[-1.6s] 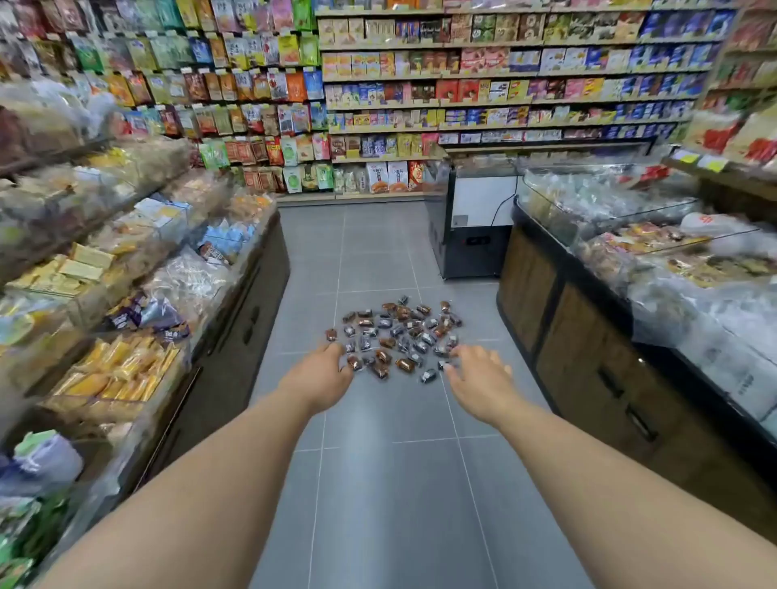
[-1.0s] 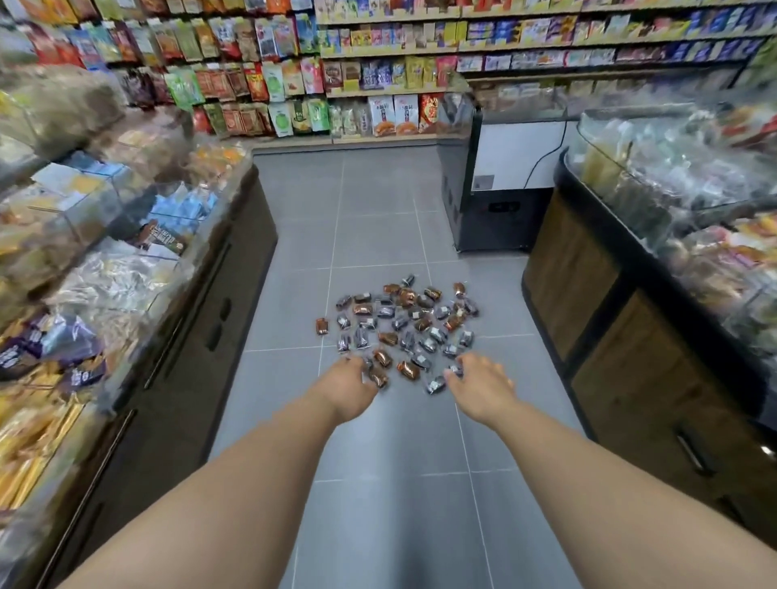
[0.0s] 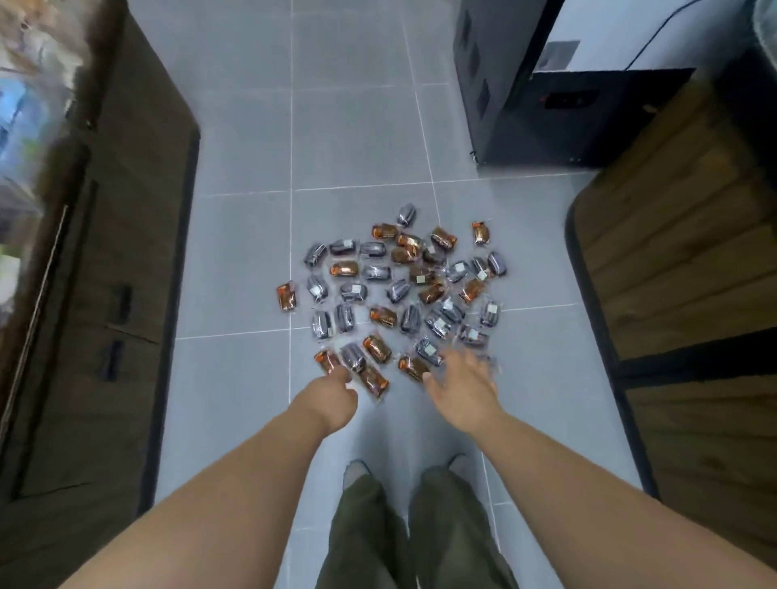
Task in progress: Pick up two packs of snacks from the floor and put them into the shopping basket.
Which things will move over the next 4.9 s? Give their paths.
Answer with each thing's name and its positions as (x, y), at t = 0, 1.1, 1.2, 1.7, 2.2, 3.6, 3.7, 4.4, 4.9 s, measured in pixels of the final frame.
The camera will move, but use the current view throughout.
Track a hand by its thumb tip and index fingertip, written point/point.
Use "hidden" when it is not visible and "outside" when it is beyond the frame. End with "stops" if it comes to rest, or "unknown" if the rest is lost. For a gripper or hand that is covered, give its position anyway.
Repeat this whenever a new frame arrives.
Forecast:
brown snack pack with orange print: (373, 381) (371, 374) (369, 374) (374, 363) (409, 256) hidden hidden hidden hidden
brown snack pack with orange print: (413, 367) (407, 363) (407, 361) (407, 357) (462, 259) hidden hidden hidden hidden
left hand: (347, 388)/(345, 374) (386, 378)/(362, 379) (385, 380)/(360, 378) (383, 368)/(360, 365) (423, 274)/(400, 259) unknown
right hand: (426, 372)/(440, 352) (403, 376)/(406, 353) (404, 377)/(405, 352) (405, 368)/(412, 341) (449, 276)/(479, 235) unknown

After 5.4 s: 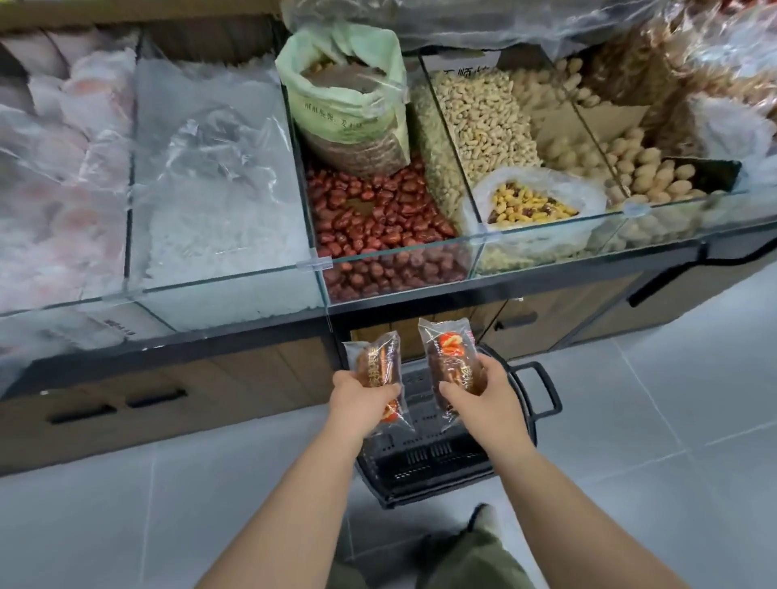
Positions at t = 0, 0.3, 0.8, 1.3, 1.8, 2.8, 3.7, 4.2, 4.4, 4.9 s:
brown snack pack with orange print: (378, 376) (407, 386) (395, 409) (397, 430) (398, 441) (399, 452) (399, 452) hidden hidden hidden
brown snack pack with orange print: (452, 364) (478, 357) (454, 394) (430, 428) (423, 434) (418, 446) (418, 446) hidden hidden hidden
left hand: (399, 385)/(361, 377) (434, 385)/(401, 388) (409, 412)/(392, 409) (408, 437)/(389, 436) (402, 447)/(391, 448) (389, 421)/(388, 421) (295, 436)/(304, 435) outside outside unknown
right hand: (443, 383)/(466, 355) (469, 371)/(485, 350) (446, 403)/(462, 392) (426, 439)/(439, 429) (416, 442)/(432, 436) (407, 417)/(408, 420) (352, 420)/(337, 418) outside outside outside

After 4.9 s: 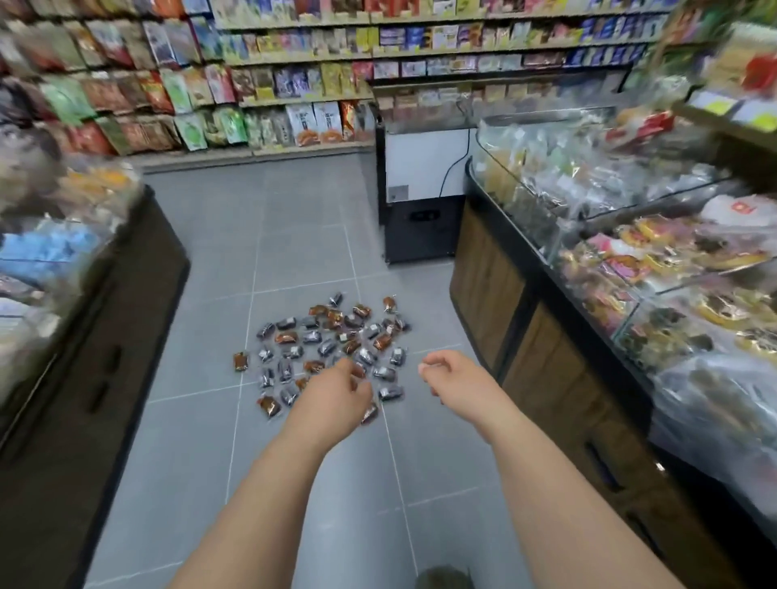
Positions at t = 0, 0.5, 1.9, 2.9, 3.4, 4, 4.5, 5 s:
dark snack pack with pale label: (352, 386) (352, 386) (352, 386) (349, 379) (340, 318) (344, 176) (363, 106) (403, 138)
dark snack pack with pale label: (384, 373) (384, 373) (384, 373) (380, 374) (369, 314) (374, 181) (409, 119) (452, 175)
left hand: (363, 376)/(360, 370) (334, 278)/(332, 280) (339, 337)/(330, 342) (357, 381)/(345, 379) (349, 321)/(337, 318) (346, 181)/(340, 173) (366, 115)/(358, 107) (406, 151)/(405, 136)
right hand: (421, 363)/(419, 358) (366, 262)/(378, 260) (369, 322)/(376, 315) (385, 375)/(381, 365) (370, 311)/(377, 303) (377, 177)/(384, 174) (411, 106)/(418, 114) (460, 164)/(467, 172)

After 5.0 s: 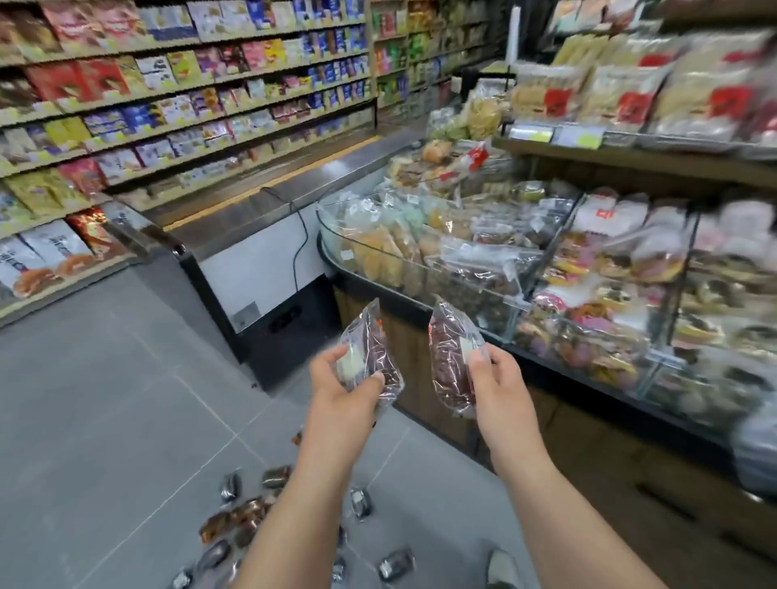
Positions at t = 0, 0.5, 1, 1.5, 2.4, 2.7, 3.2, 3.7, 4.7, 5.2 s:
dark snack pack with pale label: (368, 356) (759, 460) hidden hidden hidden hidden hidden outside outside outside
dark snack pack with pale label: (455, 358) outside hidden hidden hidden hidden hidden outside outside outside
left hand: (379, 369)/(354, 340) outside/(750, 421) unknown
right hand: (474, 347)/(469, 341) outside unknown

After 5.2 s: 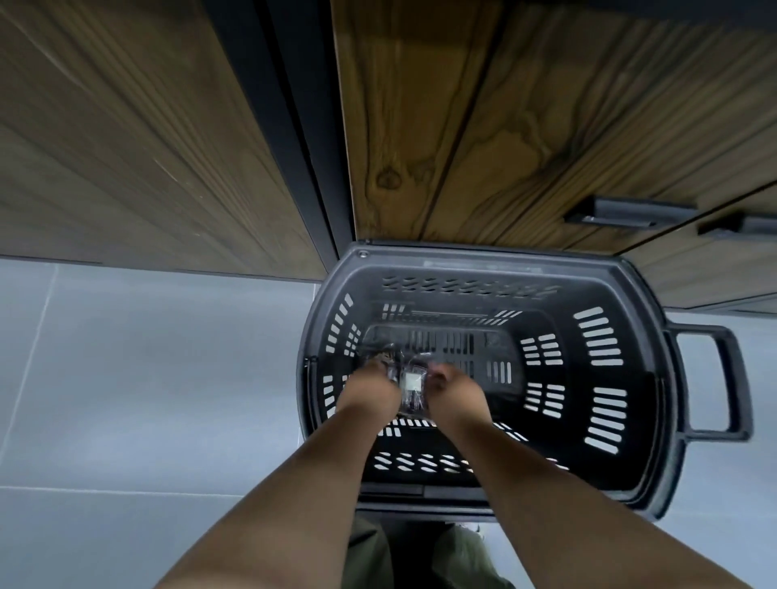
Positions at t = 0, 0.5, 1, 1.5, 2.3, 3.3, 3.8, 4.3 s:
left hand: (388, 380)/(386, 379) (449, 332)/(468, 333) unknown
right hand: (437, 380)/(426, 368) (550, 368)/(541, 321) unknown

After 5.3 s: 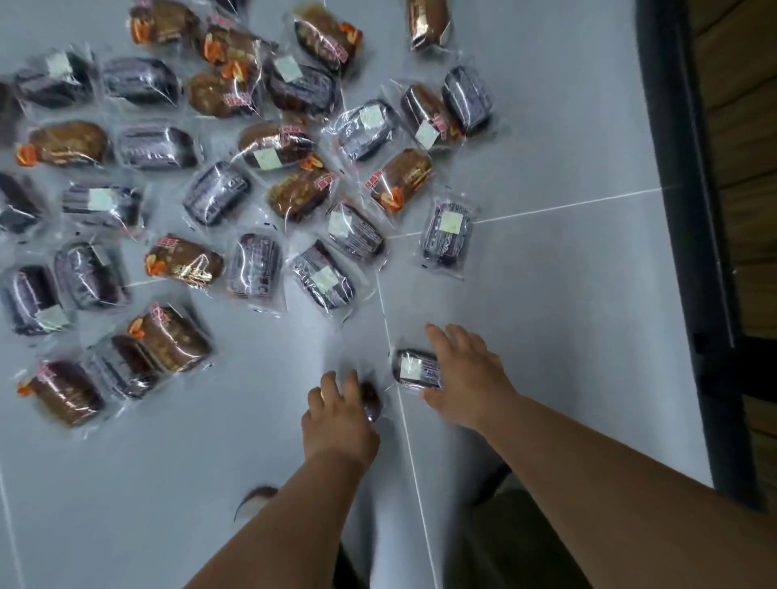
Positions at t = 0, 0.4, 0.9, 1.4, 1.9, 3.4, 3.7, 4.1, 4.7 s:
dark snack pack with pale label: (365, 402) (359, 406) (344, 356) hidden hidden hidden hidden hidden hidden
dark snack pack with pale label: (419, 369) (418, 367) (486, 301) hidden hidden hidden hidden hidden hidden
left hand: (363, 422)/(350, 370) (350, 413)/(342, 394) (348, 377)/(314, 368) unknown
right hand: (420, 386)/(426, 319) (420, 385)/(432, 355) (472, 328)/(529, 283) unknown

